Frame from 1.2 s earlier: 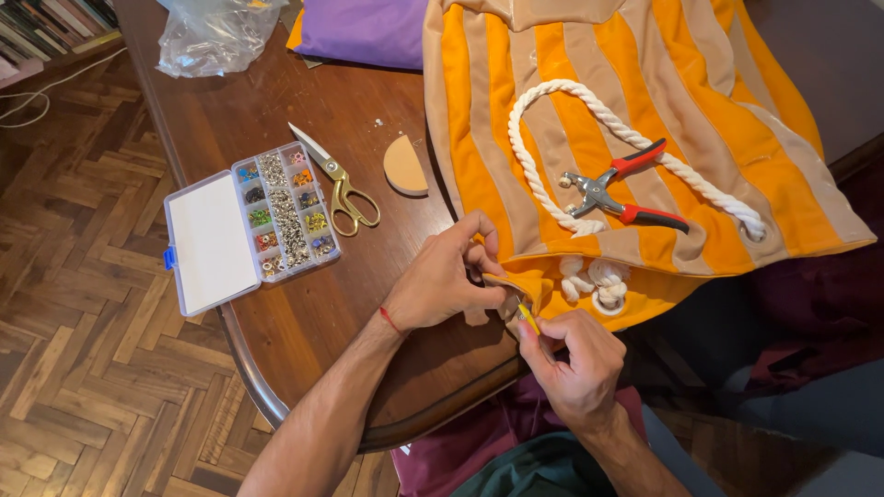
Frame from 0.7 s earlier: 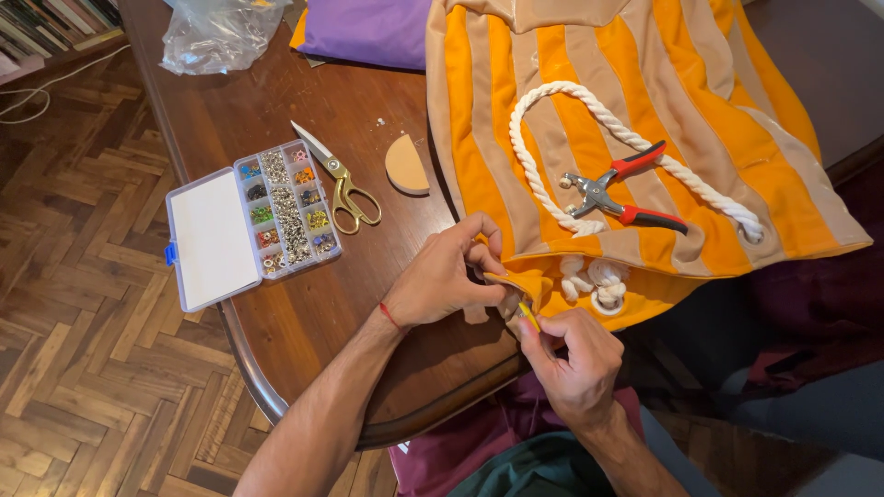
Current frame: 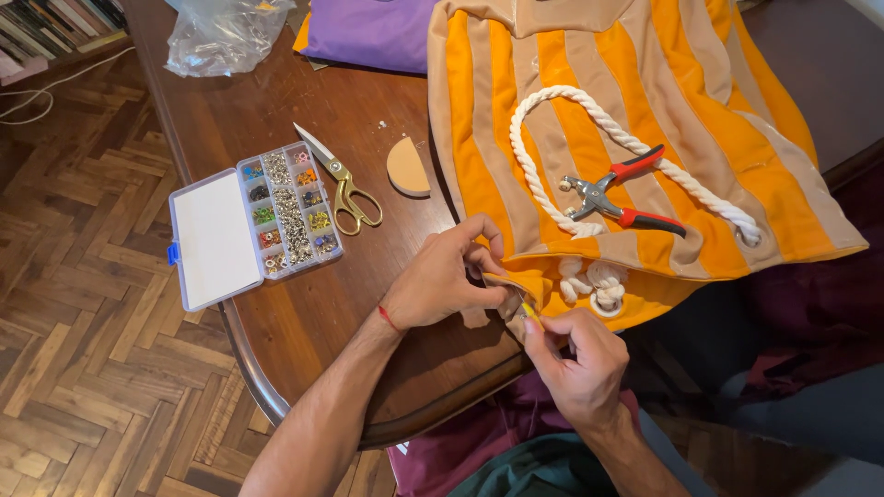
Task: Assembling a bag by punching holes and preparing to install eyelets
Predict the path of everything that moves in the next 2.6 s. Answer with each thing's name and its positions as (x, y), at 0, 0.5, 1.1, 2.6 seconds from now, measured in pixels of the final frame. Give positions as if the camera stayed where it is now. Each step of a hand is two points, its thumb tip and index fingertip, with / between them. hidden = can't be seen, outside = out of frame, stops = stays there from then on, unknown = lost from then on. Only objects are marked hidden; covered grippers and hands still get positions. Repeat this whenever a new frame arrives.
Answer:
small yellow-handled pointed tool: (529, 312) (528, 315) (572, 376) (535, 168)
left hand: (499, 295)/(494, 262) (501, 298)/(495, 265) (504, 317)/(517, 308) (483, 300)/(509, 308)
right hand: (531, 318)/(545, 335) (524, 320)/(542, 336) (580, 384)/(589, 389) (548, 175)/(559, 166)

